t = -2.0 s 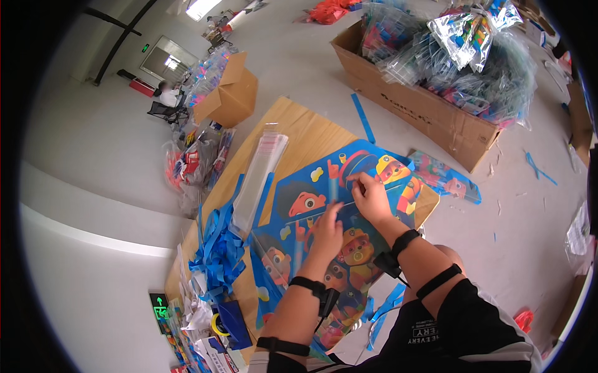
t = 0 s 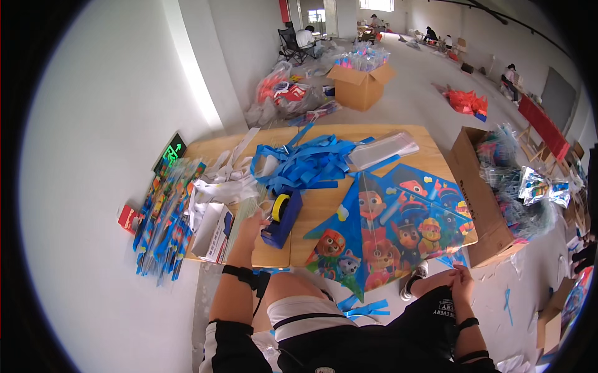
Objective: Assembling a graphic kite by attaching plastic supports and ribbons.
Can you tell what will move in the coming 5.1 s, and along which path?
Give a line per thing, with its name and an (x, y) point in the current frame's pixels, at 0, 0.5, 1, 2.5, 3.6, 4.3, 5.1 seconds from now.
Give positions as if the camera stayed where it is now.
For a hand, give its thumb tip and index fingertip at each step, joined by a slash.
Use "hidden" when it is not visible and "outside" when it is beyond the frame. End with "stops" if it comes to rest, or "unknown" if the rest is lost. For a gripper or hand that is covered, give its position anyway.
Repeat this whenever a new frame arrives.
left hand: (260, 210)/(266, 223) (264, 245)/(261, 249) (297, 235)/(326, 244) (420, 232)/(419, 233) (418, 204)/(413, 201) stops
right hand: (458, 272)/(455, 268) (455, 271)/(451, 266) (427, 264)/(427, 257) (423, 252)/(421, 242) (427, 212)/(418, 214) (429, 215)/(419, 215) (427, 216)/(426, 215)

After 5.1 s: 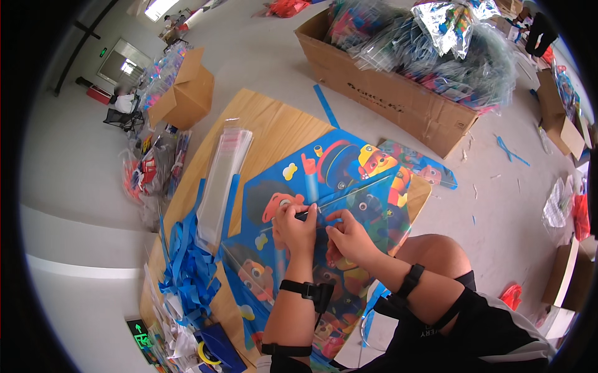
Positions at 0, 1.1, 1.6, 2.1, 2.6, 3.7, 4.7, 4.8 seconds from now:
blue cartoon-print kite: (323, 256) (311, 269) (304, 291) (302, 308) (298, 347) outside (339, 300) (334, 292)
left hand: (313, 206)/(302, 207) (285, 318)/(285, 310) (317, 360)/(297, 343) (298, 357)/(298, 349) (304, 367)/(297, 361) (256, 372)/(223, 337) (250, 321)/(247, 317) (245, 317)/(242, 315)
right hand: (330, 228)/(330, 221) (318, 248)/(326, 248) (320, 261)/(323, 257) (382, 313)/(381, 307) outside/(324, 359) unknown

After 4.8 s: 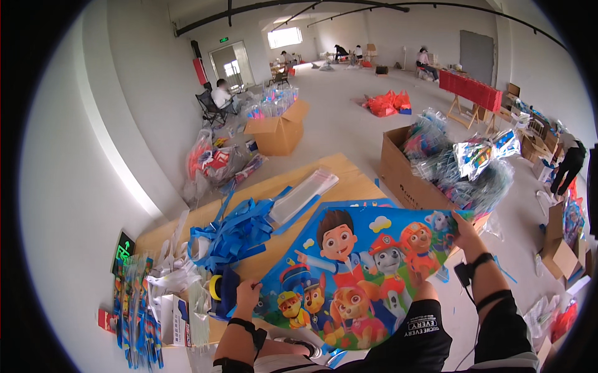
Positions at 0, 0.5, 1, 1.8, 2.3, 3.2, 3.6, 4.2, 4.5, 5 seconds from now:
blue cartoon-print kite: (353, 278) (342, 268) (349, 258) (349, 255) (350, 255) (337, 257) stops
left hand: (261, 285)/(258, 284) (265, 281)/(262, 281) (270, 276)/(268, 276) (273, 283)/(267, 274) (303, 304)/(296, 288) (305, 300)/(298, 290) (288, 296)/(276, 285) (203, 346)/(201, 344) (197, 343)/(194, 341) (198, 340)/(196, 341)
right hand: (454, 210)/(449, 214) (385, 267)/(383, 246) (385, 264)/(388, 246) (382, 257)/(386, 240) (381, 249)/(384, 235) (440, 288)/(429, 292) (442, 287)/(436, 292) (432, 287)/(432, 298) (431, 287)/(429, 298) unknown

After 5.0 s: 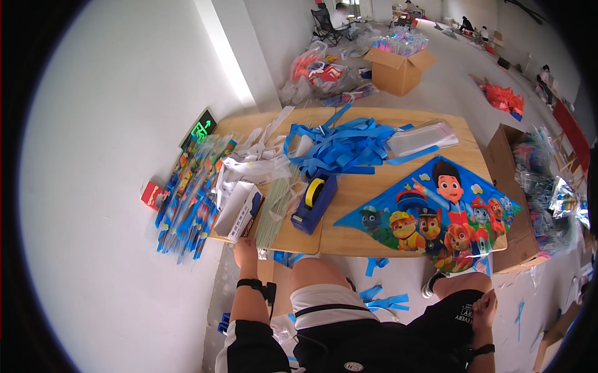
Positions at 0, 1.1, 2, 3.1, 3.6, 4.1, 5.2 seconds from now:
thin white plastic rod: hidden hidden hidden (489, 229) (496, 259) (500, 283) (532, 246)
left hand: (253, 239)/(250, 241) (274, 234)/(269, 235) (253, 272)/(253, 270) (298, 246)/(301, 236) (239, 217)/(242, 213) (268, 180)/(272, 175) (414, 282)/(416, 271)

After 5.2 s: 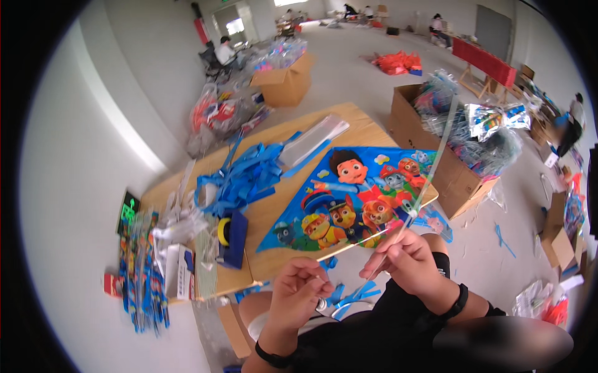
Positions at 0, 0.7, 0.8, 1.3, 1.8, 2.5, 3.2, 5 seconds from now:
thin white plastic rod: (425, 191) (456, 253) (455, 254) (452, 249) (446, 228) (407, 211) (380, 210) (351, 246)
left hand: (314, 278)/(310, 268) (335, 293)/(330, 285) (334, 293)/(329, 285) (333, 289)/(331, 282) (342, 283)/(340, 278) (349, 285)/(345, 277) (332, 276)/(331, 269) (266, 286)/(263, 279)
right hand: (391, 250)/(381, 249) (392, 272)/(361, 278) (389, 272)/(362, 281) (376, 271)/(379, 266) (383, 261)/(379, 262) (360, 264)/(356, 265) (339, 261)/(347, 275) (376, 233)/(370, 253)

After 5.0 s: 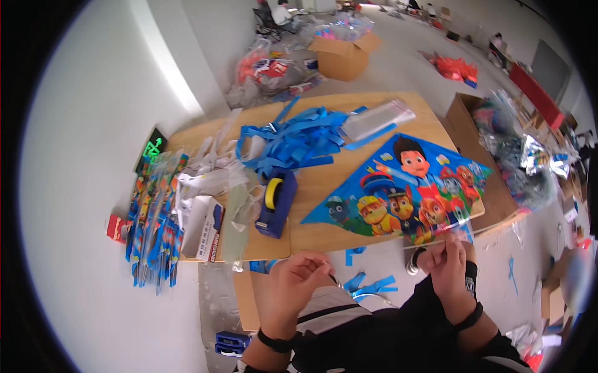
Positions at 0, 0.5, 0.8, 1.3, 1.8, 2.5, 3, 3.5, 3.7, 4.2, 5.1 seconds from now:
thin white plastic rod: (430, 242) (446, 254) (450, 255) (449, 254) (449, 271) (434, 315) (431, 305) (447, 269) (460, 249) hidden hidden
left hand: (324, 267)/(322, 259) (344, 277)/(341, 266) (347, 278)/(345, 268) (348, 283)/(348, 273) (347, 279)/(346, 270) (347, 276)/(348, 266) (345, 282)/(349, 269) (363, 289)/(365, 283) (372, 297)/(372, 291) (260, 240)/(260, 235) (249, 200)/(245, 194)
right hand: (450, 235)/(440, 254) (464, 248)/(447, 266) (464, 249)/(449, 266) (466, 246)/(452, 264) (469, 266)/(454, 280) (445, 321)/(451, 312) (457, 315)/(459, 309) (467, 255)/(460, 282) (443, 257)/(444, 278) (406, 273)/(408, 278) (455, 263)/(452, 272)

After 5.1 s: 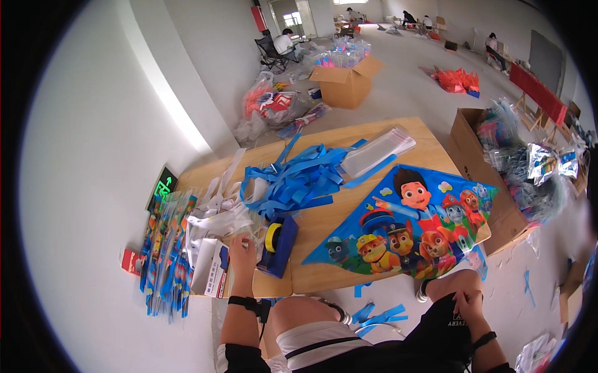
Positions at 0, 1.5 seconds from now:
left hand: (252, 242)/(248, 236) (318, 195)/(310, 196)

